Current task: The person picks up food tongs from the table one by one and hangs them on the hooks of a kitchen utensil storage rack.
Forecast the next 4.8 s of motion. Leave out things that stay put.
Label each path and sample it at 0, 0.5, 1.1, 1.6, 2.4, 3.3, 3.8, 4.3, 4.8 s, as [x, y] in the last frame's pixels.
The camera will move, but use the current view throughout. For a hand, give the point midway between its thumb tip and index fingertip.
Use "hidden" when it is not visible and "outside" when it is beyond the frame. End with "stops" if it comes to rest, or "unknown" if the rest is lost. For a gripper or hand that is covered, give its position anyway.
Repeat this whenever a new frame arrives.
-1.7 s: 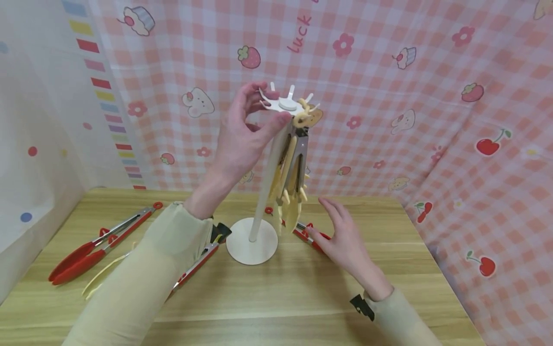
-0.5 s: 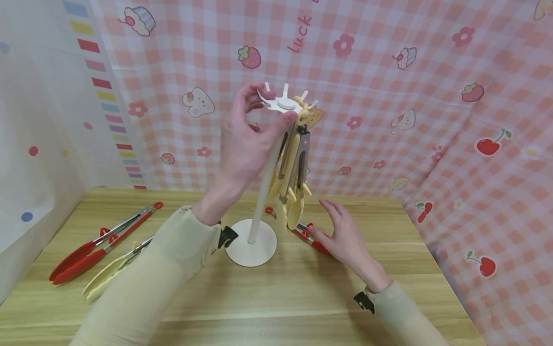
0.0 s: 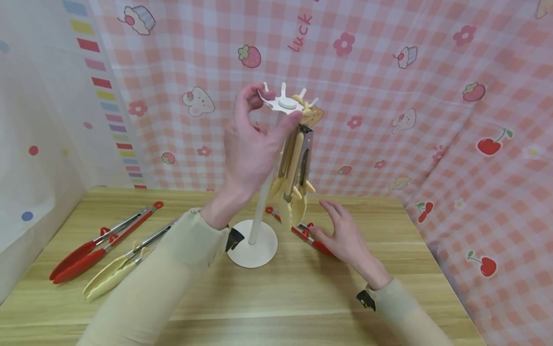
left hand: [283, 104] [283, 104] [285, 103] [285, 103] [269, 98] [267, 91] [271, 94] stops
right hand: [312, 213] [309, 215] [309, 219] [308, 221] [306, 225] [306, 232] [309, 236] stops

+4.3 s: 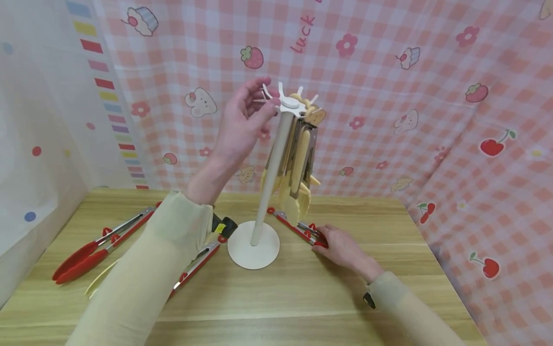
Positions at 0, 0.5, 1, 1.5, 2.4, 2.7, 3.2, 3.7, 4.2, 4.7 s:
small red and steel tongs: [308, 233] [308, 233] [310, 233] [317, 232] [333, 207] [337, 197] [341, 192] [345, 187] [351, 183] [357, 181]
right hand: [312, 236] [312, 236] [314, 235] [320, 235] [334, 218] [337, 213] [341, 208] [343, 207] [347, 206] [350, 207]

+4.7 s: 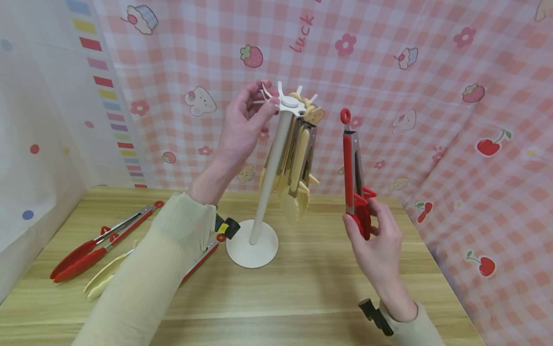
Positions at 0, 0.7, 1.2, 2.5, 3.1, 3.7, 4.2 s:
small red and steel tongs: [355, 180] [337, 186] [328, 188] [315, 186] [308, 187] [302, 183] [298, 181]
right hand: [348, 205] [332, 214] [325, 215] [313, 214] [303, 215] [294, 212] [290, 208]

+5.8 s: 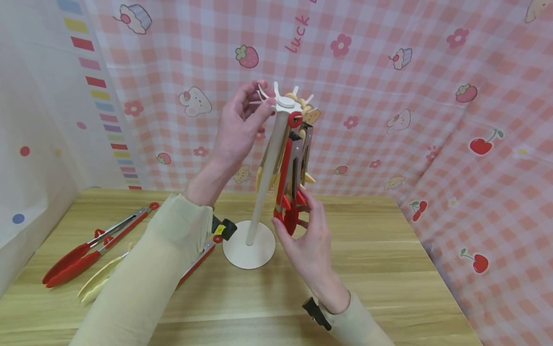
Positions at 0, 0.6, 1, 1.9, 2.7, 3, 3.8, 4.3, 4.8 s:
left hand: [270, 96] [271, 97] [270, 97] [271, 96] [270, 97] [271, 97] [270, 96] [255, 101] [244, 133]
right hand: [285, 202] [285, 201] [285, 201] [283, 200] [282, 200] [282, 200] [293, 199] [298, 186] [307, 159]

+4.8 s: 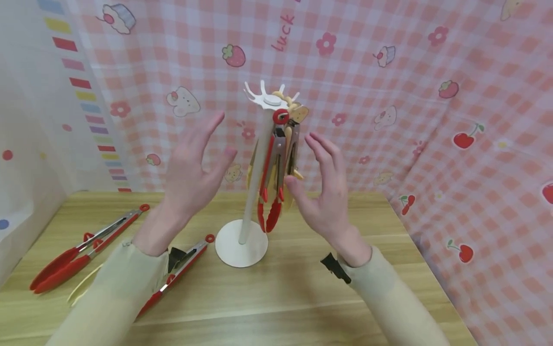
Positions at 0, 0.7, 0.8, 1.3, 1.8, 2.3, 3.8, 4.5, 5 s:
left hand: [232, 131] [219, 175] [216, 182] [206, 200] [199, 215] [193, 228] [183, 267] stops
right hand: [294, 156] [290, 117] [286, 112] [278, 103] [274, 110] [273, 111] [279, 108] stops

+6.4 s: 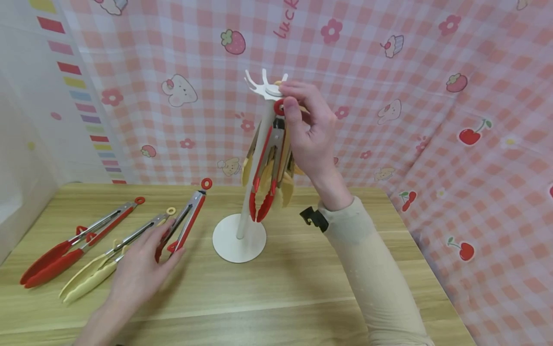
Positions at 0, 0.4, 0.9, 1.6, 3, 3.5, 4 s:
small red and steel tongs: [181, 228] [183, 220] [191, 213] [204, 205] [223, 169] [232, 161] [233, 157]
left hand: [185, 232] [188, 228] [199, 220] [209, 213] [225, 184] [232, 178] [234, 174]

